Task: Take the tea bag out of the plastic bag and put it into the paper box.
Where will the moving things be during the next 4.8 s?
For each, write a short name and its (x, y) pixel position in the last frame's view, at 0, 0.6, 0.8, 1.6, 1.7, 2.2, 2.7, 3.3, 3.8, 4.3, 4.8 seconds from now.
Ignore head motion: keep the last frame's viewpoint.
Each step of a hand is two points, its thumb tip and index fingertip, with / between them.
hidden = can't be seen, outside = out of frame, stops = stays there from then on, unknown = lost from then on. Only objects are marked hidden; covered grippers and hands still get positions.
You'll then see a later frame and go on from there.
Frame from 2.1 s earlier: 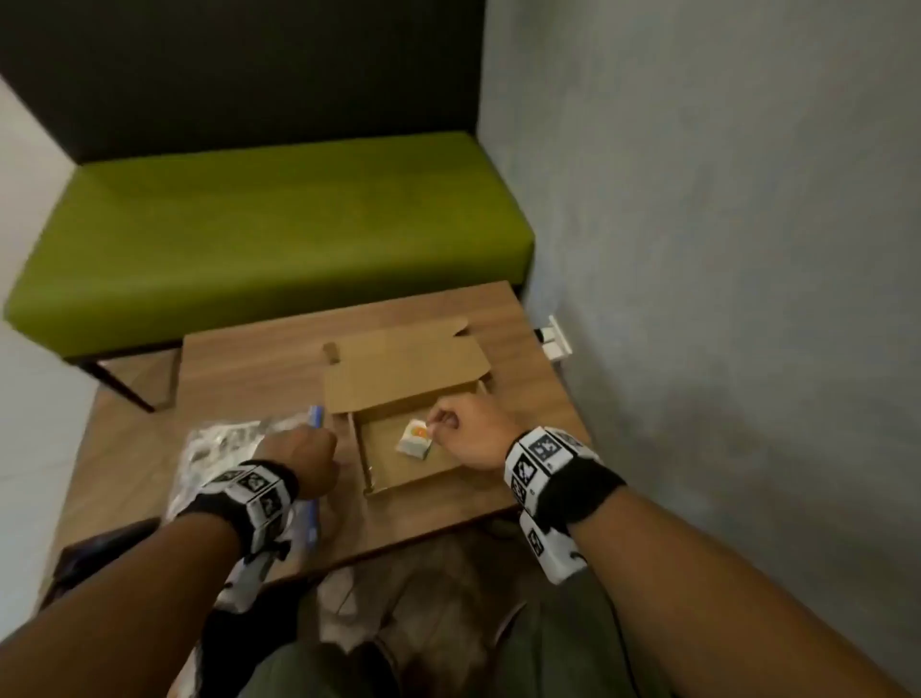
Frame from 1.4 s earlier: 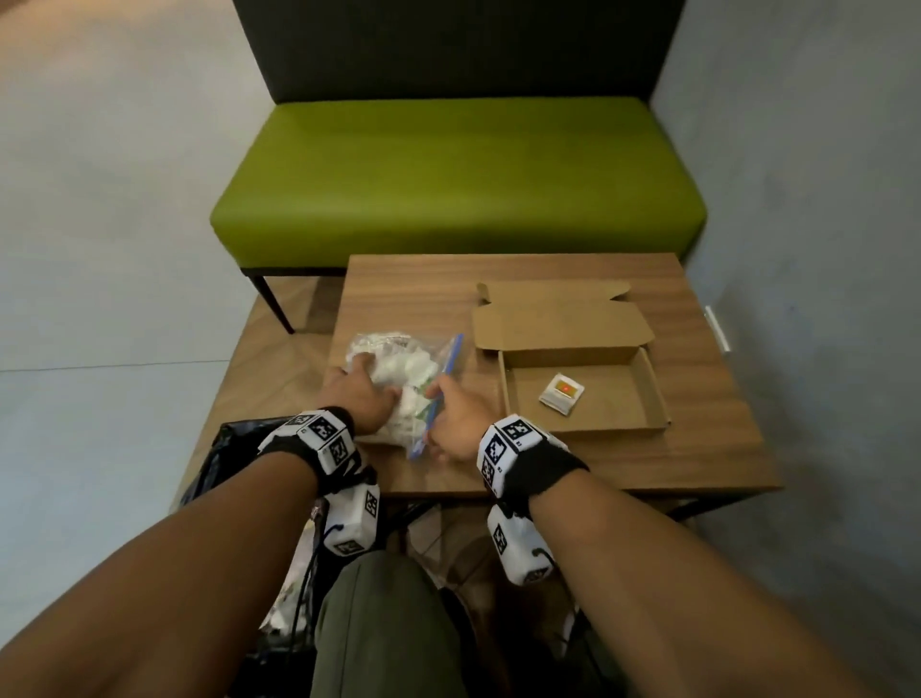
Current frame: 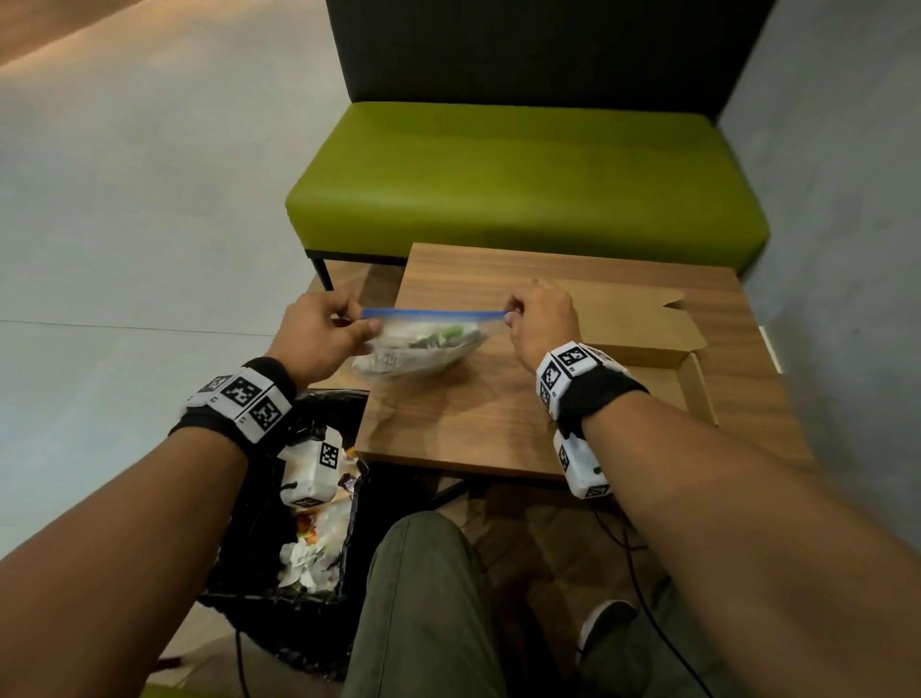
clear zip bag of tea bags: (424, 343) (453, 366) (466, 352) (450, 374) (450, 373) (448, 370) (444, 363) (451, 358) stops
handful of tea bags: hidden hidden hidden hidden hidden hidden (497, 347) (547, 303) (621, 320) (646, 331) (637, 330)
left hand: (378, 323)/(356, 333) (445, 349)/(442, 358) (441, 340)/(445, 347) (420, 378)/(423, 385) (420, 377)/(425, 382) (408, 366)/(409, 376) (397, 362)/(403, 367) (421, 325)/(393, 317) (620, 325)/(611, 313) (651, 319)/(647, 309) (638, 317)/(616, 294)
right hand: (517, 316)/(506, 317) (491, 329)/(491, 322) (471, 371)/(465, 380) (436, 394)/(454, 379) (449, 389)/(461, 388) (471, 403)/(480, 403) (499, 363)/(487, 357) (560, 320)/(562, 305) (652, 258)/(633, 307) (662, 318)/(622, 313) (627, 322)/(618, 320)

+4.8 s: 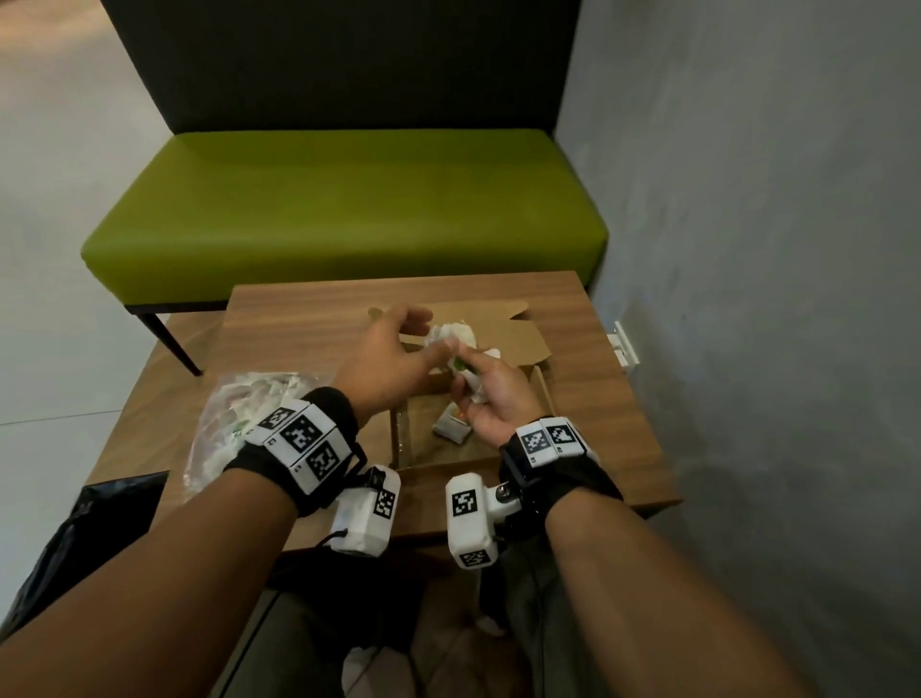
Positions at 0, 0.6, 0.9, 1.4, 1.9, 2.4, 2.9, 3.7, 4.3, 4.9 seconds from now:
handful of tea bags: (463, 354) (472, 354) (476, 333) (477, 347) (521, 334) (506, 345) (463, 382) (484, 353) (483, 340) (481, 343)
tea bag with green tag: hidden hidden hidden hidden (431, 330) (446, 320) (446, 314) (460, 326) (445, 325) (445, 318)
left hand: (453, 342)/(433, 319) (436, 425)/(431, 424) (445, 340)/(439, 339) (445, 336)/(447, 341) (424, 312)/(424, 324) (431, 310)/(439, 314) (428, 305)/(431, 309) (448, 319)/(451, 322) (449, 323)/(450, 327) (444, 308)/(450, 306)
right hand: (453, 347)/(449, 344) (471, 342)/(482, 341) (470, 325)/(478, 323) (477, 331)/(471, 323) (536, 310)/(513, 311) (494, 310)/(512, 324) (441, 343)/(432, 348) (467, 313)/(459, 311) (470, 299)/(467, 301) (468, 304)/(463, 300)

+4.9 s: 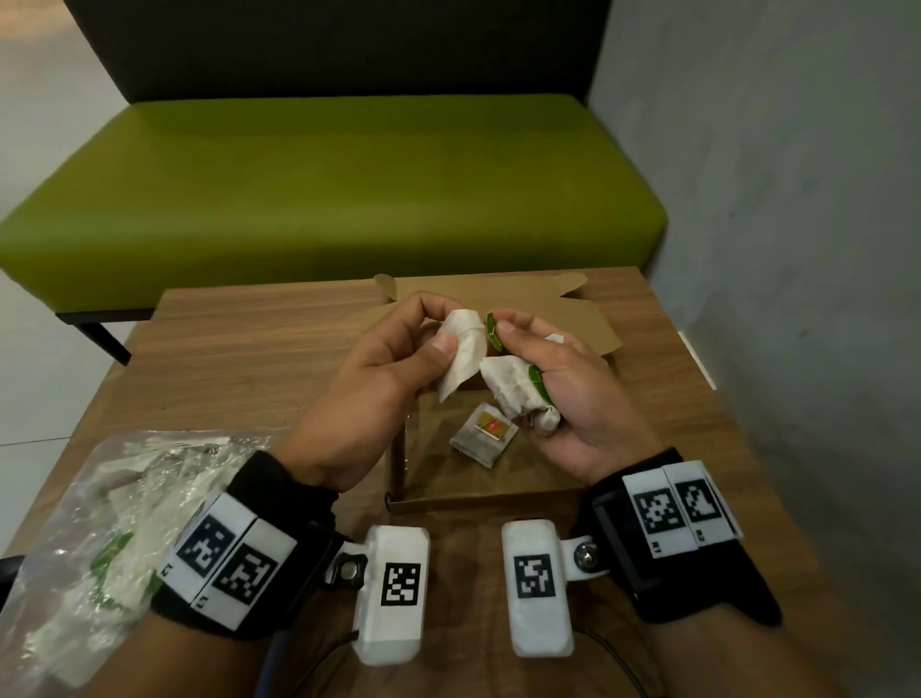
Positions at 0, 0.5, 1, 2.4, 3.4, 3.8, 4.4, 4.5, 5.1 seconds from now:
handful of tea bags: (522, 389) (532, 388) (543, 387) (514, 406) (486, 437) (474, 435) (468, 445) stops
tea bag with green tag: (462, 350) (469, 339) (477, 345) (463, 334) (441, 385) (427, 381) (425, 392) stops
left hand: (461, 333)/(472, 332) (479, 324)/(463, 315) (505, 354)/(497, 346) (469, 328)/(483, 326) (403, 368)/(384, 356) (408, 399)/(392, 378) (408, 396)/(390, 380) (409, 396)/(391, 380) (409, 398)/(390, 392)
right hand: (499, 324)/(492, 317) (505, 314)/(484, 306) (522, 309)/(512, 304) (474, 346)/(478, 331) (438, 386)/(452, 392) (429, 386)/(448, 365) (435, 393)/(441, 393) (435, 395)/(439, 401) (425, 413)/(442, 402)

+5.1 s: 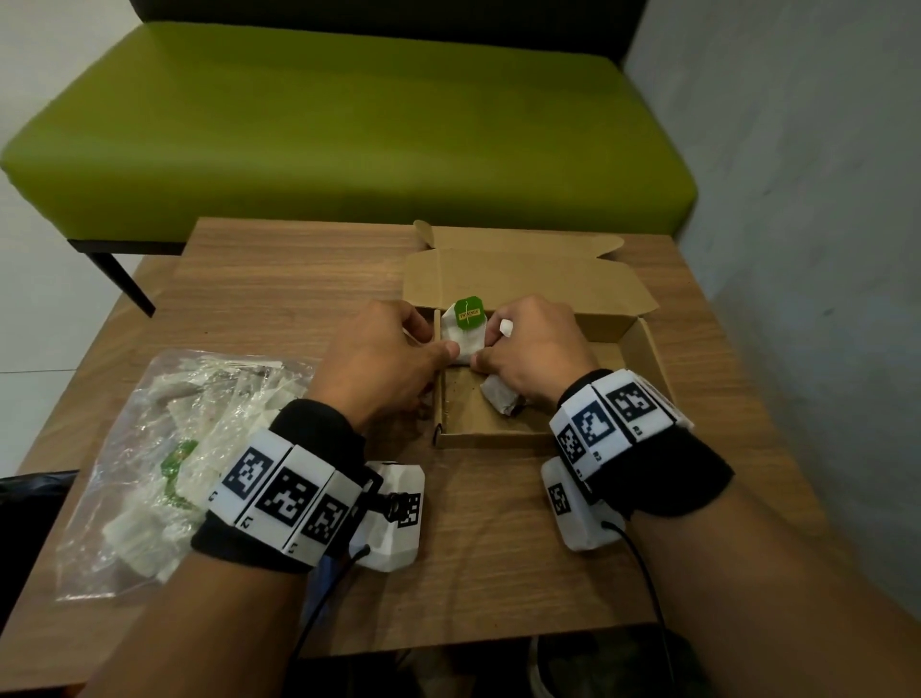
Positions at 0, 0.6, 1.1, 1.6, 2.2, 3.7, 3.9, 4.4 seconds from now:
handful of tea bags: (501, 389) (532, 358) (556, 337) (542, 345) (537, 346) (555, 307) (554, 304) (563, 297)
tea bag with green tag: (465, 330) (465, 319) (465, 307) stops
tea bag with green tag: hidden (515, 328) (472, 281) (477, 329) (463, 346) (463, 354) stops
left hand: (456, 337)/(436, 332) (520, 332)/(501, 303) (467, 289)/(470, 290) (467, 308)/(454, 313) (456, 323)/(440, 326) (488, 303)/(475, 270) (501, 296)/(473, 266) (485, 305)/(481, 314)
right hand: (465, 356)/(482, 347) (538, 238)/(491, 291) (506, 274)/(496, 290) (484, 324)/(491, 334) (498, 285)/(501, 321) (497, 295)/(498, 305) (483, 298)/(485, 299) (498, 285)/(506, 296)

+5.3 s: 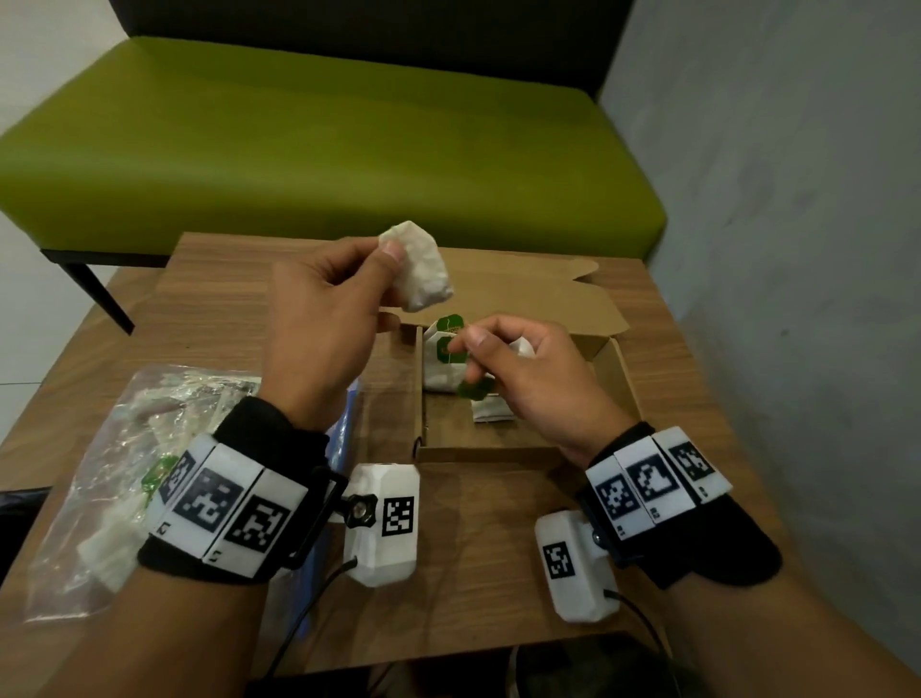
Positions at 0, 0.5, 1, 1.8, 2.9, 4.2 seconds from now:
handful of tea bags: (518, 351) (487, 377) (522, 318) (533, 278) (527, 334) (523, 349)
tea bag with green tag: (416, 266) (416, 276) (435, 293) (452, 322) (479, 322) hidden
left hand: (393, 244)/(409, 241) (389, 263)/(402, 271) (422, 281)/(435, 272) (452, 312)/(464, 316) (466, 315)/(468, 316) (523, 356)/(493, 325)
right hand: (470, 331)/(453, 349) (433, 363)/(442, 399) (466, 336)/(449, 332) (476, 274)/(467, 270) (462, 330)/(457, 327) (516, 289)/(477, 282)

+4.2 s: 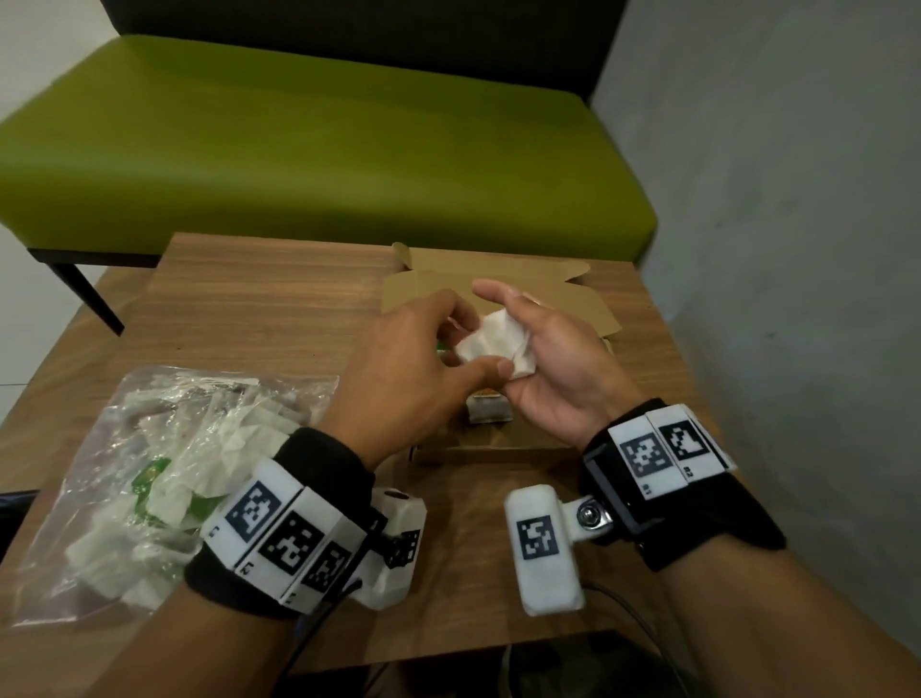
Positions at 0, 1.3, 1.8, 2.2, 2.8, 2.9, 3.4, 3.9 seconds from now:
white tea bag: (492, 343) (445, 394) stops
white tea bag: hidden (500, 384) (491, 391) (478, 392) (487, 331) (471, 332) (436, 307) (468, 301)
left hand: (514, 357)/(485, 326) (434, 315)/(441, 331) (449, 352)/(450, 355) (439, 355)/(438, 354) (517, 340)/(490, 313) (496, 331)/(481, 304) (418, 284)/(409, 261) (462, 316)/(458, 315)
right hand: (507, 290)/(470, 283) (452, 395)/(468, 410) (448, 408)/(459, 408) (440, 416)/(455, 403) (531, 238)/(446, 284) (521, 229)/(444, 285) (453, 327)/(452, 317) (479, 289)/(466, 316)

